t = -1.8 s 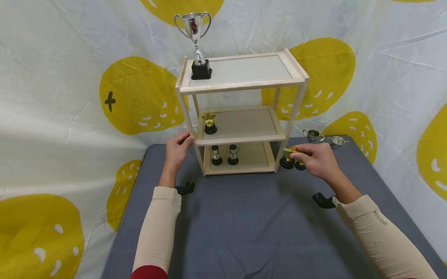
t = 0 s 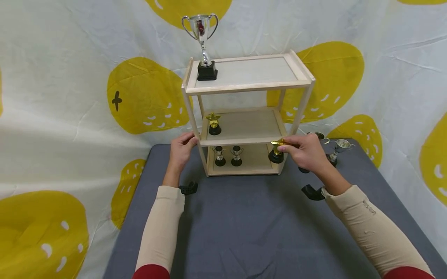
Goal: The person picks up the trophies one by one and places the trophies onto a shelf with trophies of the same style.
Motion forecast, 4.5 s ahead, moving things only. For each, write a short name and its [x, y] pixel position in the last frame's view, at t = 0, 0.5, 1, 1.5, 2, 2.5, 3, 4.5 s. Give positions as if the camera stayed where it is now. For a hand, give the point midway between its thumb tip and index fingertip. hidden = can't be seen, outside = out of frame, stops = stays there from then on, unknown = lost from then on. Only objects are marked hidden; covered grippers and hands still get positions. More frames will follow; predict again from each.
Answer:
small gold star trophy with black base: [277, 152] [271, 149] [266, 147] [263, 144] [260, 142] [256, 140] [252, 137] [242, 132]
right hand: [285, 146] [278, 143] [272, 141] [268, 138] [265, 136] [261, 133] [256, 131] [245, 127]

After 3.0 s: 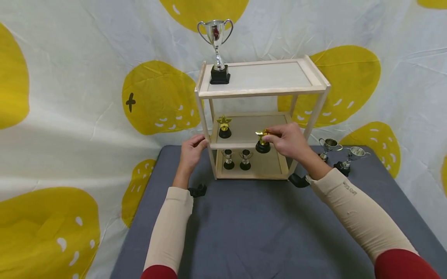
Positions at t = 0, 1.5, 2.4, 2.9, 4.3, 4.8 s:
small gold star trophy with black base: [263, 142] [253, 136] [249, 133] [247, 133] [244, 129] [244, 129]
right hand: [267, 136] [256, 131] [255, 131] [257, 129] [253, 126] [250, 125]

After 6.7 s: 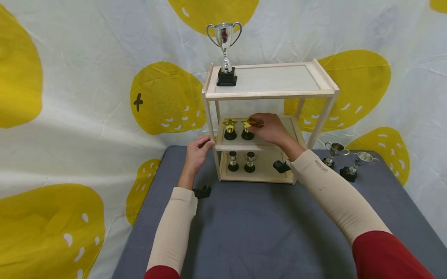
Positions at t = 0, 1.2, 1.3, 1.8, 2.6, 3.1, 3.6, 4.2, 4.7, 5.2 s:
right hand: [252, 124] [298, 145] [302, 147] [321, 155] [339, 169] [334, 168] [334, 168] [332, 172] [332, 174] [334, 175]

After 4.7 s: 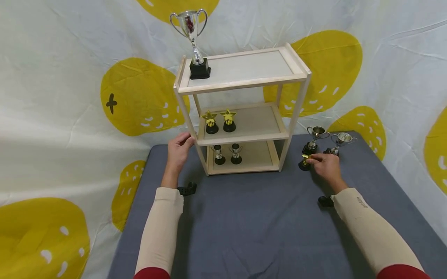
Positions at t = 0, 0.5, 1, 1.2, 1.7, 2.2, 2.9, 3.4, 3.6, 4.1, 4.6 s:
small gold star trophy with black base: [305, 162] [307, 165] [306, 165] [305, 164] [303, 165] [301, 164] [297, 165] [293, 164] [290, 163] [282, 161] [276, 158]
right hand: [314, 159] [317, 159] [316, 159] [315, 158] [313, 158] [310, 157] [306, 156] [302, 156] [300, 154] [294, 150] [290, 147]

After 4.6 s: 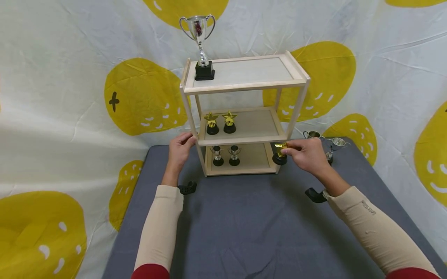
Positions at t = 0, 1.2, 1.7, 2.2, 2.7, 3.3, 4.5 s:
small gold star trophy with black base: [280, 154] [272, 146] [270, 144] [268, 141] [267, 139] [264, 137] [259, 133]
right hand: [288, 149] [280, 140] [277, 138] [276, 135] [275, 133] [272, 131] [264, 129]

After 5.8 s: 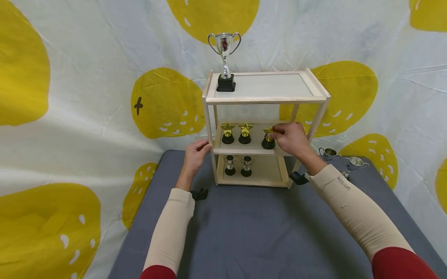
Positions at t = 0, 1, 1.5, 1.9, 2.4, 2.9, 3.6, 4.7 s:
right hand: [275, 135] [271, 130] [270, 130] [270, 129] [279, 130] [295, 142] [325, 158] [361, 158]

